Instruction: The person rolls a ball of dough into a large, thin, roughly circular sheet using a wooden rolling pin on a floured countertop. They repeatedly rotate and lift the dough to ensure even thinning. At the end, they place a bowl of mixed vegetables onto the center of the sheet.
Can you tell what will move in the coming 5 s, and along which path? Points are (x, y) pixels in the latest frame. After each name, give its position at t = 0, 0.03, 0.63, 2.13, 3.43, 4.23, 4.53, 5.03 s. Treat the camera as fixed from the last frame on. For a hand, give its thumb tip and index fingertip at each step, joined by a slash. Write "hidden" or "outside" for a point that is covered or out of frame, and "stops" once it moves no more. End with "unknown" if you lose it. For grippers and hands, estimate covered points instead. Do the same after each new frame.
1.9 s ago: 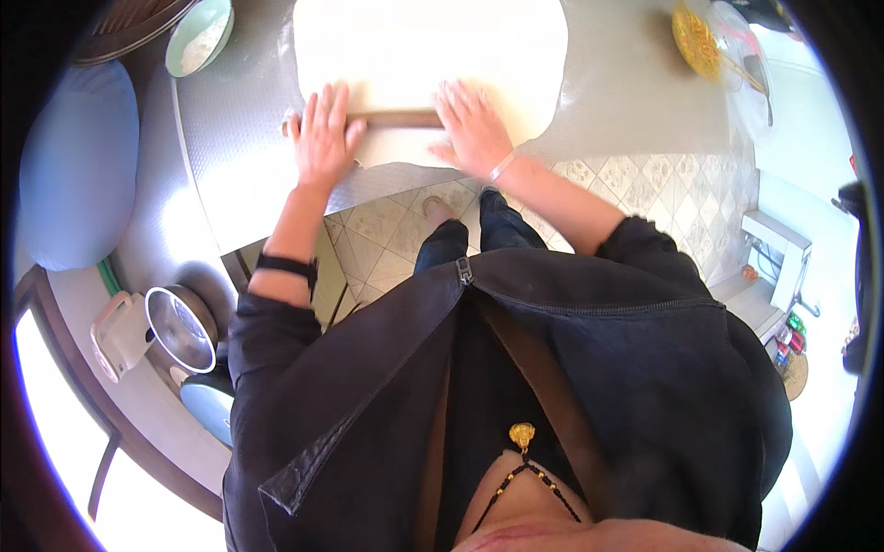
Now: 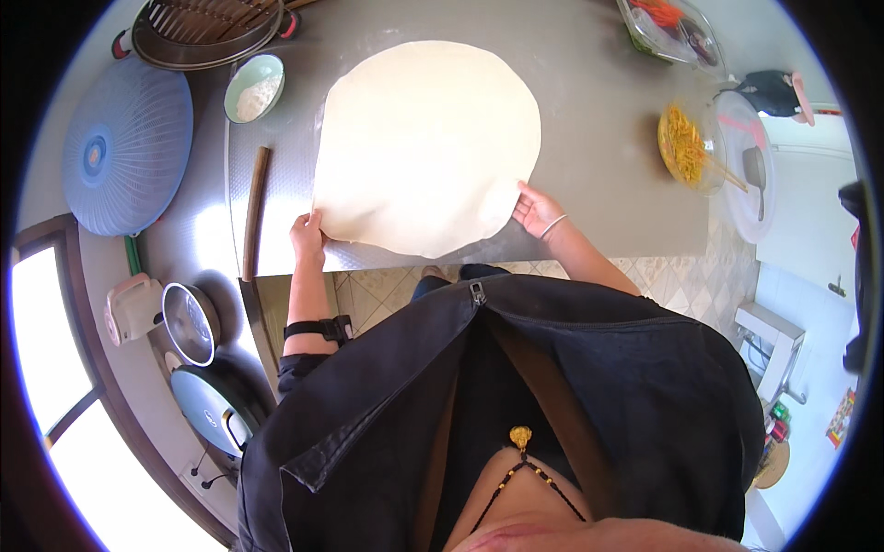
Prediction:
round dough sheet: (427, 148) (425, 148) (426, 139) (458, 120) (453, 120) (445, 129) stops
short dark wooden rolling pin: (256, 214) (256, 214) (256, 214) (256, 214) (256, 214) (256, 214) (266, 207) (395, 85)
left hand: (314, 208)/(319, 212) (314, 211)/(317, 215) (331, 158)/(326, 175) (378, 56)/(383, 52) (388, 170)/(385, 181) (342, 209)/(347, 207) (277, 226)/(253, 214) (381, 114)/(378, 95)
right hand: (517, 184)/(508, 184) (523, 176)/(512, 176) (530, 105)/(528, 114) (565, 136)/(567, 137) (510, 183)/(505, 181) (509, 204)/(501, 203) (551, 113)/(543, 117) (518, 69)/(527, 43)

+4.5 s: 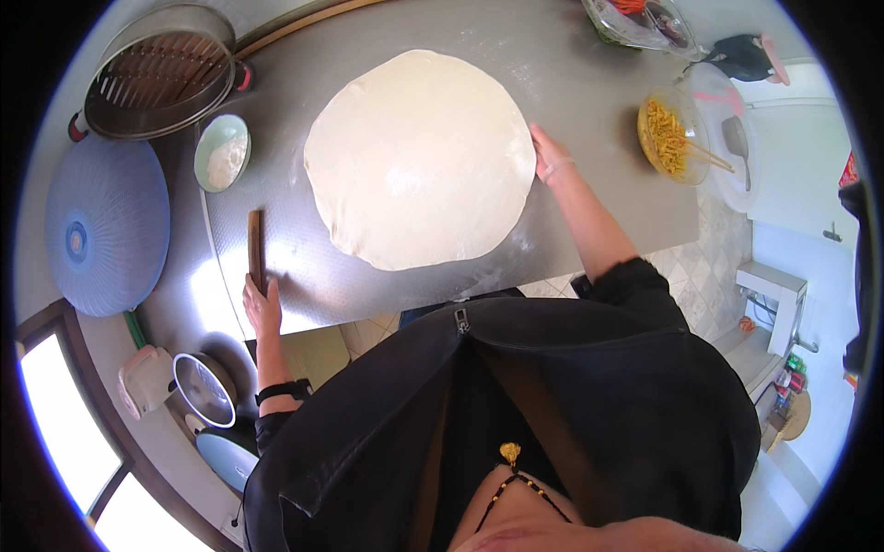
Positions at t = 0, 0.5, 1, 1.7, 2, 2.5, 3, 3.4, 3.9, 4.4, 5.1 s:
short dark wooden rolling pin: (257, 270) (363, 136) (373, 64) (371, 63) (373, 52) (322, 47) stops
left hand: (271, 283)/(246, 275) (354, 160)/(348, 140) (335, 58)/(314, 43) (336, 98)/(321, 77) (329, 89)/(321, 76) (326, 80)/(316, 61) (387, 73)/(383, 64) (390, 66)/(389, 63) (405, 92)/(390, 60) (384, 99)/(361, 67) (350, 122)/(322, 98)
right hand: (526, 126)/(518, 130) (487, 89)/(492, 60) (395, 23)/(402, 2) (401, 7)/outside (421, 19)/(430, 6) (390, 86)/(382, 57) (408, 70)/(412, 65) (403, 64)/(400, 58) (411, 90)/(404, 63) (431, 77)/(436, 45) (478, 79)/(495, 49)

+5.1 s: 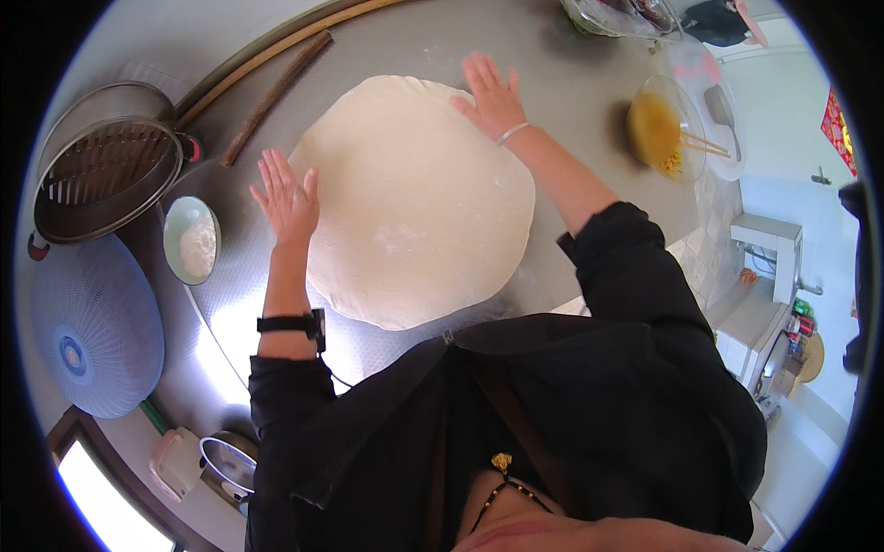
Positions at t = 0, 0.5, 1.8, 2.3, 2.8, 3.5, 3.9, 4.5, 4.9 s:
left hand: (321, 174)/(283, 154) (321, 223)/(282, 202) (224, 265)/(192, 260) (197, 253)/(190, 246) (276, 278)/(274, 265) (310, 229)/(280, 204) (419, 199)/(425, 162) (435, 286)/(439, 248) (252, 132)/(227, 119)
right hand: (453, 101)/(466, 62) (477, 161)/(480, 117) (492, 219)/(501, 176) (471, 208)/(474, 165) (421, 340)/(386, 317) (420, 165)/(413, 125) (430, 308)/(396, 292) (443, 273)/(423, 231) (454, 160)/(448, 120)

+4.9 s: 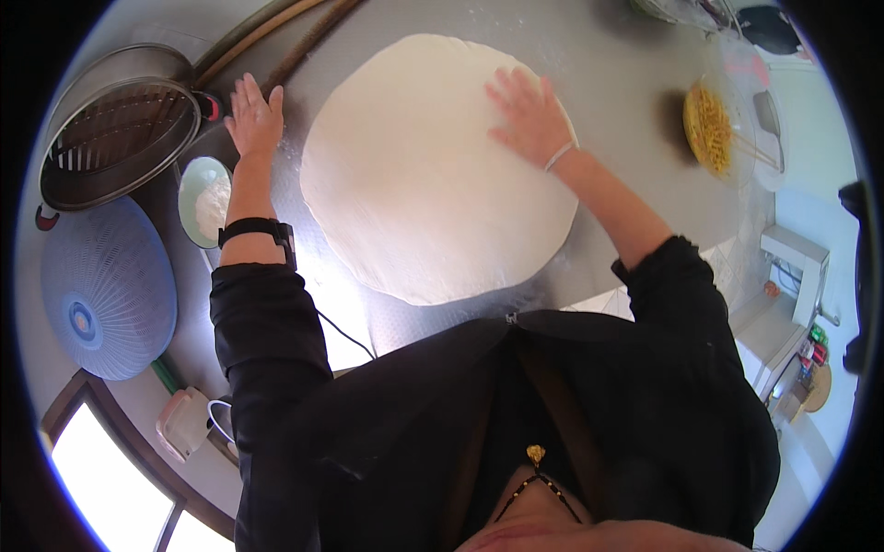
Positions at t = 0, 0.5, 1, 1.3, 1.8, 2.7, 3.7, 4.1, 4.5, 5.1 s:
round dough sheet: (438, 168) (438, 170) (447, 167) (446, 168) (446, 167) (451, 165) (445, 174) (454, 189) (449, 184) (455, 191)
short dark wooden rolling pin: (309, 41) (406, 78) (413, 59) (470, 83) (510, 123) (512, 188) (523, 293) (471, 236) (473, 312) (440, 188)
left hand: (276, 90)/(250, 77) (351, 106)/(351, 79) (361, 91)/(353, 60) (426, 77)/(411, 36) (461, 151)/(466, 102) (459, 231)/(457, 204) (472, 324)/(468, 299) (429, 212)/(404, 177) (432, 342)/(426, 322) (396, 196)/(370, 164)
right hand: (495, 131)/(491, 87) (462, 78)/(468, 37) (460, 55)/(471, 22) (517, 66)/(534, 33) (551, 99)/(554, 55) (564, 184)/(557, 136) (573, 302)/(571, 275) (516, 237)/(521, 191) (536, 321)/(523, 297) (470, 184)/(476, 125)

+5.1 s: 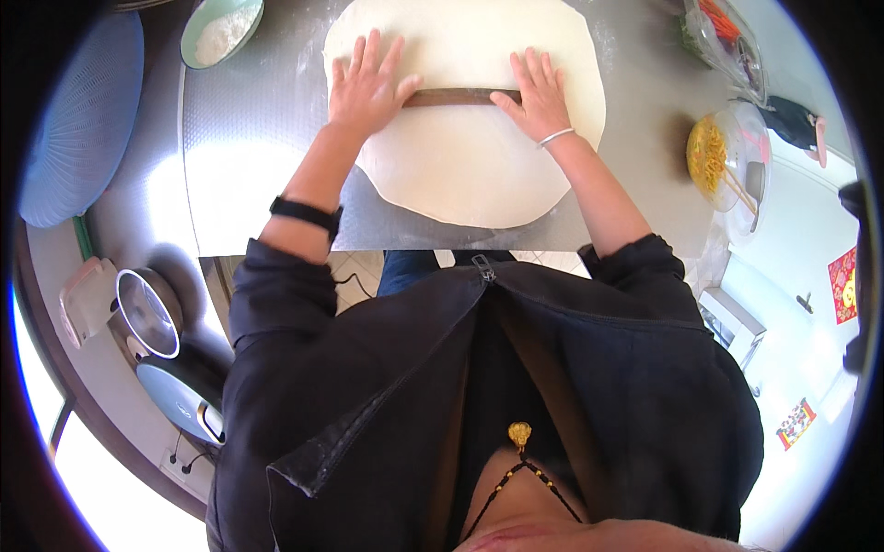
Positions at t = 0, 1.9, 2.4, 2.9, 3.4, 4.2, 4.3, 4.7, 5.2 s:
round dough sheet: (466, 108) (454, 83) (457, 86) (463, 82) (456, 82) (461, 89) (461, 89) (462, 87) (453, 84)
short dark wooden rolling pin: (456, 97) (381, 35) outside (373, 42) (326, 104) (287, 113) (298, 49) outside outside
left hand: (412, 85)/(402, 46) (335, 75)/(327, 49) (344, 21)/outside (364, 47)/(367, 3) (318, 111)/(330, 67) (271, 148)/(259, 132) (287, 88)/(271, 74) outside outside
right hand: (490, 101)/(518, 55) outside outside (425, 90)/(432, 44) (353, 168)/(361, 105) (561, 170)/(587, 160) (580, 161)/(597, 162) (575, 156)/(578, 159) (549, 185)/(539, 184)

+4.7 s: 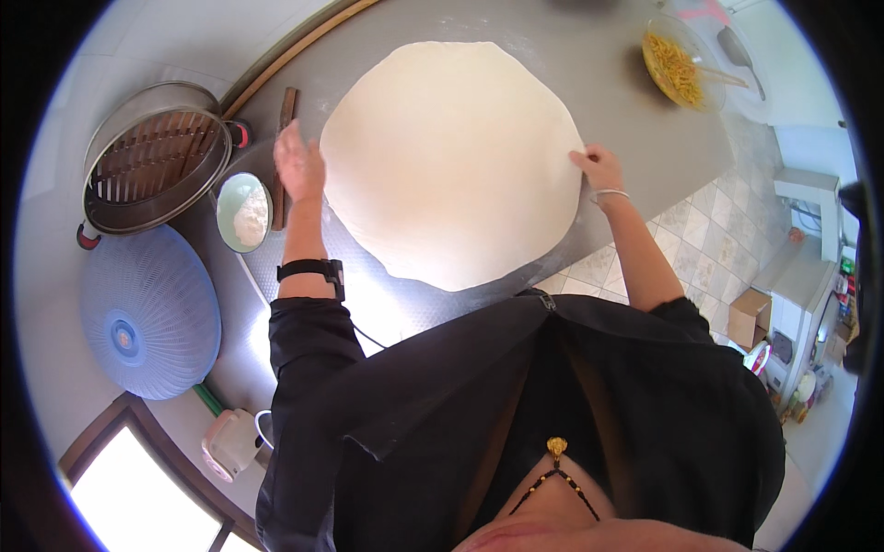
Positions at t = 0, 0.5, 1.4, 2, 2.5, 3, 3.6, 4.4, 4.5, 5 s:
round dough sheet: (450, 163) (444, 162) (453, 164) (451, 162) (468, 165) (461, 164) (450, 143) (438, 138) (435, 140) (411, 179)
left hand: (312, 143)/(293, 126) (318, 138)/(313, 141) (364, 224)/(374, 224) (331, 256)/(331, 251) (388, 89)/(370, 86) (395, 71)/(389, 75) (338, 112)/(322, 107) (308, 166)/(302, 177) (305, 198)/(300, 207) (350, 319)/(347, 324)
right hand: (570, 158)/(576, 157) (565, 195)/(559, 198) (533, 220)/(525, 214) (570, 223)/(561, 225) (527, 90)/(543, 89) (520, 83)/(527, 91) (555, 89)/(571, 90) (542, 156)/(542, 157) (537, 133)/(537, 135) (496, 90)/(499, 94)

